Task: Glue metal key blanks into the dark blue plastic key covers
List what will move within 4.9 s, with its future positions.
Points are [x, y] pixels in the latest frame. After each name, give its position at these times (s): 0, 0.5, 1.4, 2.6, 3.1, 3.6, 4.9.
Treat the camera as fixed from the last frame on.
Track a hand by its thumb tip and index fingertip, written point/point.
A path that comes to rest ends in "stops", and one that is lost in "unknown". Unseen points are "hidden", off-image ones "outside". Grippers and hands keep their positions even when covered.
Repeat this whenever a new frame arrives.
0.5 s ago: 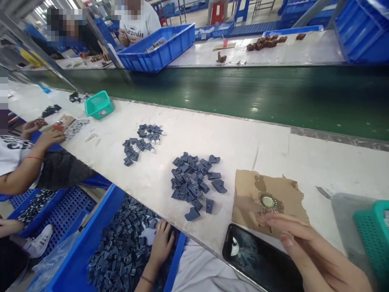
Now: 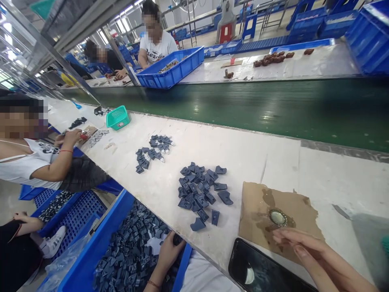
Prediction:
handful of dark blue key covers: [177, 239] [164, 233] [204, 181] hidden hidden hidden hidden
silver-grey key blank: hidden hidden hidden outside outside [332, 215] [282, 211]
left hand: [186, 238]/[183, 232] [169, 224]/[168, 221] [211, 181]/[208, 172] [224, 197]/[232, 195] unknown

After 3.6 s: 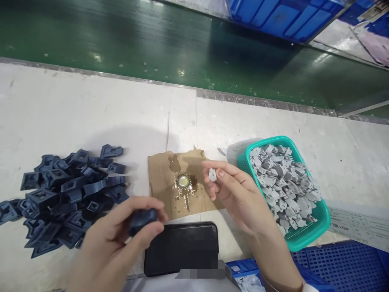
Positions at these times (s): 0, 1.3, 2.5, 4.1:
dark blue key cover: hidden [161, 198] [167, 196] [151, 208]
silver-grey key blank: [213, 174] [182, 183] [180, 192] [157, 223]
right hand: [212, 169]/[201, 166] [184, 181]/[183, 188] [181, 188]/[184, 195] unknown

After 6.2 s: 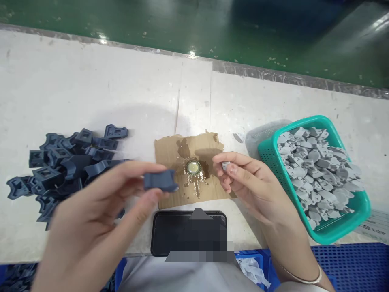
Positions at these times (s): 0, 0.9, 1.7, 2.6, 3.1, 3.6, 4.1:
dark blue key cover: [160, 180] [165, 187] [165, 181] [153, 188] [164, 179] [177, 182] [177, 183]
silver-grey key blank: [226, 166] [203, 165] [195, 168] [193, 168] [203, 165] [193, 175] [188, 179]
left hand: [156, 188]/[158, 170] [165, 194]/[168, 180] [172, 186]/[174, 173] [176, 182]/[164, 183] [169, 184]/[179, 168] [177, 185]/[186, 190] [177, 186]/[185, 194]
right hand: [221, 166]/[214, 161] [206, 161]/[203, 166] [200, 166]/[200, 172] [198, 170]/[195, 176] [209, 160]/[206, 165] [200, 172]/[198, 178] [192, 180]/[191, 186]

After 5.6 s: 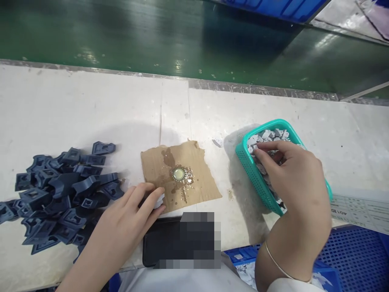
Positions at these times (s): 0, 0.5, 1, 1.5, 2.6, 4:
dark blue key cover: [149, 197] [13, 158] [25, 140] stops
silver-grey key blank: [159, 200] [41, 144] [41, 130] stops
dark blue key cover: [103, 148] [103, 148] [102, 149] [131, 194] [161, 194] [160, 196]
silver-grey key blank: [255, 149] [255, 148] [207, 165] [180, 173] [171, 184] [166, 188]
left hand: [158, 204]/[160, 192] [57, 146]/[51, 140] [113, 154]/[108, 136] [124, 193]/[134, 180] [166, 196]/[170, 190] [166, 198]/[171, 192]
right hand: [251, 149]/[251, 152] [259, 143]/[264, 131] [211, 160]/[214, 164] [184, 172]/[188, 182] [174, 175]/[180, 185] [167, 183]/[177, 195]

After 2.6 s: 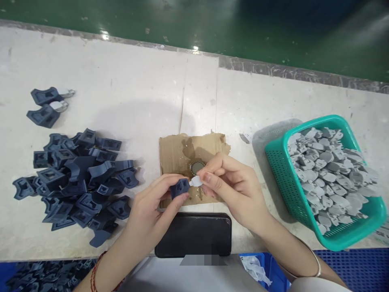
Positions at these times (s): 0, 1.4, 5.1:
dark blue key cover: [179, 189] [181, 191] outside
silver-grey key blank: [196, 181] [190, 183] outside
left hand: [184, 191]/[189, 185] [184, 194]/[191, 188] [108, 177]/[96, 154]
right hand: [200, 172]/[206, 184] [191, 179]/[201, 194] [213, 175]/[206, 173]

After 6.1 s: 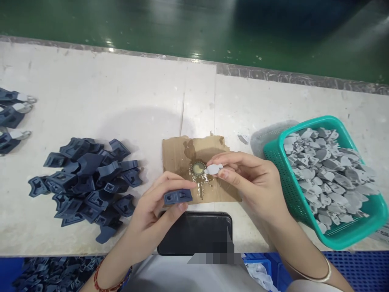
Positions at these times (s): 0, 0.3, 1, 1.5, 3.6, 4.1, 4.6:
dark blue key cover: [178, 196] [179, 208] [184, 213] [183, 216] hidden hidden outside
silver-grey key blank: [214, 169] [210, 184] [195, 203] [190, 207] hidden hidden outside
silver-grey key blank: hidden hidden hidden hidden [296, 139] [294, 150] [233, 168]
left hand: [186, 200]/[198, 191] [183, 207]/[192, 225] [194, 215]/[193, 234] [192, 216]/[189, 238] unknown
right hand: [214, 169]/[213, 165] [213, 183]/[210, 180] [197, 205]/[193, 205] [193, 207]/[189, 208] [295, 139]/[296, 140] [283, 154]/[290, 135] [229, 171]/[221, 160]

